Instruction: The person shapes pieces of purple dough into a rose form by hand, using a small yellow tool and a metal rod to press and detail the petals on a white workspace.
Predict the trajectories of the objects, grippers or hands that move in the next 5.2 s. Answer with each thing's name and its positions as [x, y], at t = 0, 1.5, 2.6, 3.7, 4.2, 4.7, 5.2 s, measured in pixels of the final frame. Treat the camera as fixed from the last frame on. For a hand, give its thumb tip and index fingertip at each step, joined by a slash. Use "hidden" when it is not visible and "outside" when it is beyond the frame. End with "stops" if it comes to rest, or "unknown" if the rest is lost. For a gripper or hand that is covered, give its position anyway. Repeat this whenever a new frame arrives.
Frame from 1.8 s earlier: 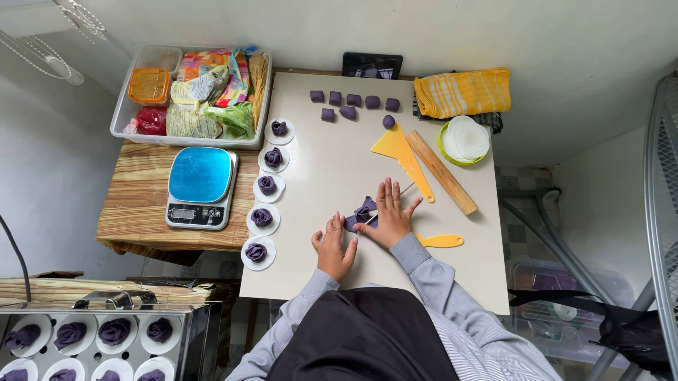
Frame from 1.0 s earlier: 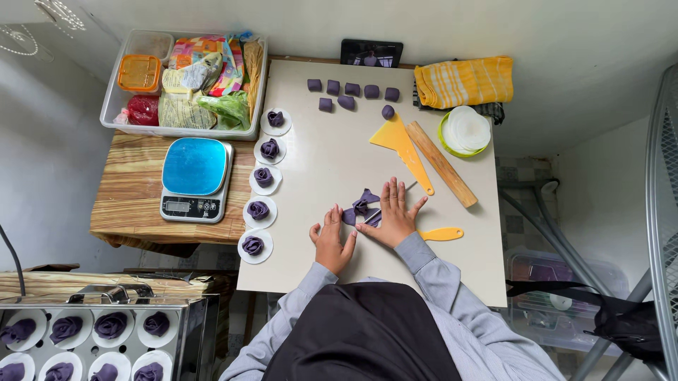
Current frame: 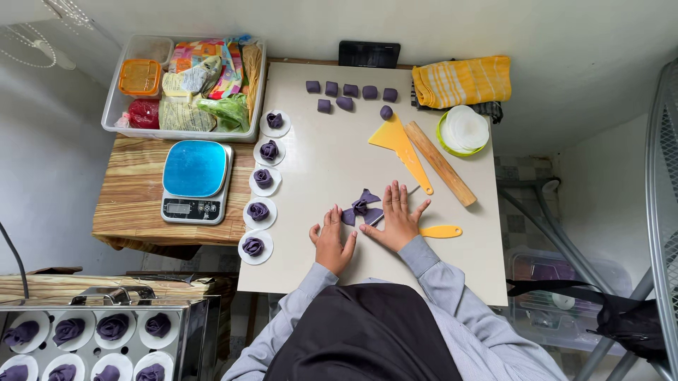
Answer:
left hand: [355, 232]/[335, 206] [355, 233]/[334, 206] [327, 186]/[310, 166] [328, 191]/[309, 169] stops
right hand: [359, 228]/[388, 188] [358, 229]/[387, 188] [356, 226]/[383, 183] [566, 348]/[534, 333] unknown

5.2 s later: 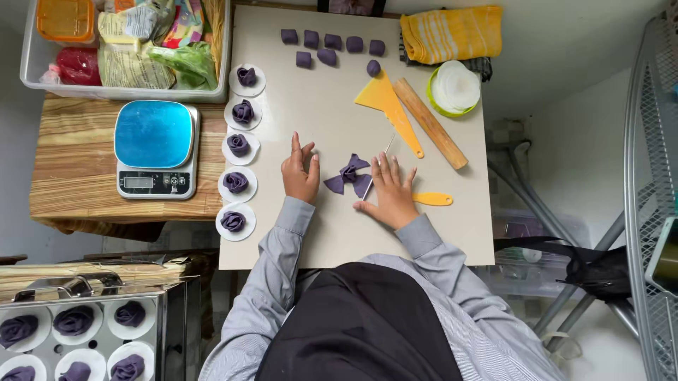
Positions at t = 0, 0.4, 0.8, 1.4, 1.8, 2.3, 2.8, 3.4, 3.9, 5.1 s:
thin metal rod: [379, 166] [376, 159] [384, 164] [418, 187] stops
small yellow scraper: [426, 198] [426, 198] [426, 198] [420, 195] [421, 199] [409, 203] [393, 215] [375, 204] [382, 200] [404, 202]
left hand: [314, 157]/[293, 133] [313, 157]/[293, 132] [315, 157]/[295, 133] [346, 188]/[352, 175] [361, 210]/[364, 197] [345, 195]/[350, 188] [341, 192]/[347, 185] [351, 203]/[357, 189] [352, 191]/[355, 192] [343, 183]/[342, 187]
right hand: [353, 206]/[374, 159] [339, 192]/[366, 142] [351, 200]/[379, 152] [416, 190]/[418, 180] [421, 205]/[432, 195] [405, 212]/[415, 198] [397, 225]/[393, 213] [376, 212]/[373, 203] [383, 205]/[381, 196] [363, 169]/[365, 171]

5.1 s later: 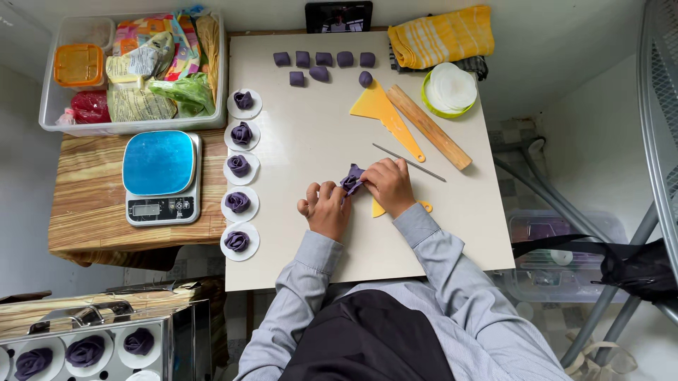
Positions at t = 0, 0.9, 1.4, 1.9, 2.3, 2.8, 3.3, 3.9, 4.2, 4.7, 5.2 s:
thin metal rod: [409, 162] [409, 162] [409, 162] [409, 162] [409, 162] [408, 167] [378, 153] [319, 148] [325, 156] [331, 152] [339, 142]
left hand: [342, 194]/[341, 199] [342, 194]/[341, 197] [338, 192]/[339, 195] [339, 192]/[338, 192] [338, 192]/[340, 192] [330, 189]/[329, 178] [329, 155]/[330, 145] [329, 162]/[329, 161] [333, 166]/[333, 167] [334, 171]/[332, 170] [335, 164]/[331, 166]
right hand: [361, 179]/[363, 180] [360, 178]/[362, 178] [364, 179]/[358, 183] [368, 178]/[359, 181] [369, 177]/[361, 181] [406, 172]/[404, 163] [398, 160]/[397, 160] [391, 165]/[398, 164] [394, 175]/[401, 171] stops

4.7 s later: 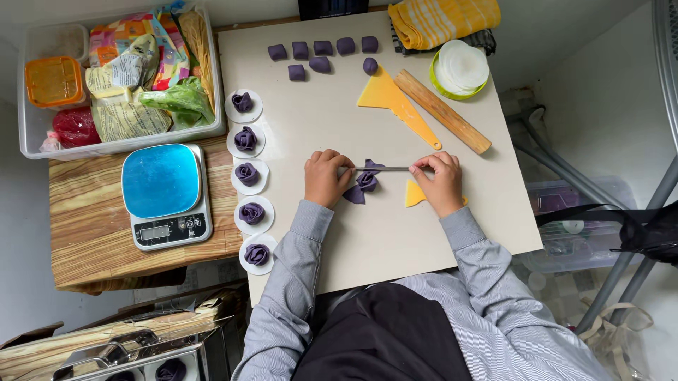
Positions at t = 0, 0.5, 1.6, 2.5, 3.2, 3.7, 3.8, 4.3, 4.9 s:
left hand: [351, 170]/[349, 169] [352, 162]/[347, 164] [352, 167]/[345, 169] [355, 161]/[346, 163] [356, 156]/[344, 162] [356, 160]/[345, 162] [355, 170]/[347, 168] [354, 155]/[343, 158] [357, 167]/[345, 166]
right hand: [414, 168]/[417, 168] [412, 162]/[418, 164] [398, 166]/[410, 169] [396, 161]/[408, 164] [395, 151]/[408, 158] [394, 161]/[406, 163] [394, 170]/[406, 170] [391, 152]/[406, 157] [392, 164]/[403, 164]

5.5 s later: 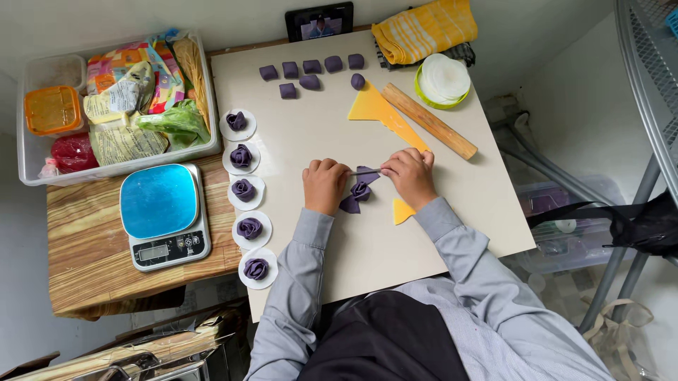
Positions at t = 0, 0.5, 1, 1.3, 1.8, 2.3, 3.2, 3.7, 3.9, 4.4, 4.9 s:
thin metal rod: [378, 170] [396, 176] [398, 179] [396, 170] [408, 173] [439, 166] stops
small yellow scraper: [416, 211] [416, 211] [416, 211] [416, 211] [416, 211] [424, 211] [403, 175] [389, 164] [382, 156] [382, 150] [387, 173]
left hand: [348, 173]/[346, 174] [352, 181]/[353, 180] [351, 179]/[353, 178] [352, 168]/[351, 168] [341, 168]/[342, 155] [335, 167]/[340, 155] [346, 171]/[350, 160] [350, 169]/[353, 162] [355, 171]/[358, 167] [354, 175]/[352, 176] [354, 179]/[356, 172]
right hand: [381, 170]/[384, 168] [386, 194]/[382, 171] [386, 200]/[384, 174] [389, 176]/[384, 158] [420, 179]/[427, 176] [437, 218]/[440, 199] [408, 178]/[414, 172] [390, 166]/[392, 157] [382, 160]/[382, 151] [392, 137]/[394, 138] [393, 164]/[396, 160]

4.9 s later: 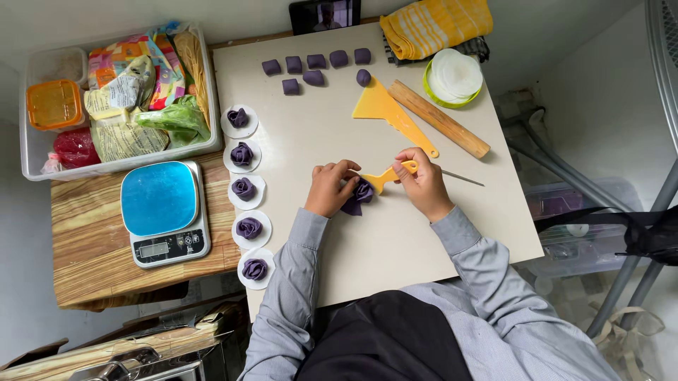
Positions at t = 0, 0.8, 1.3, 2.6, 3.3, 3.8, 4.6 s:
small yellow scraper: [389, 176] [393, 176] [388, 184] [385, 185] [386, 188] [417, 183] [427, 214]
left hand: [356, 179]/[358, 171] [353, 178]/[358, 170] [352, 182]/[360, 170] [351, 184]/[358, 175] [351, 188]/[356, 181] [346, 189]/[351, 165] [359, 210]/[345, 176]
right hand: [397, 165]/[399, 160] [396, 162]/[397, 156] [380, 178]/[380, 172] [382, 180]/[380, 177] [378, 185]/[377, 184] [425, 164]/[433, 153] [434, 198]/[437, 191]

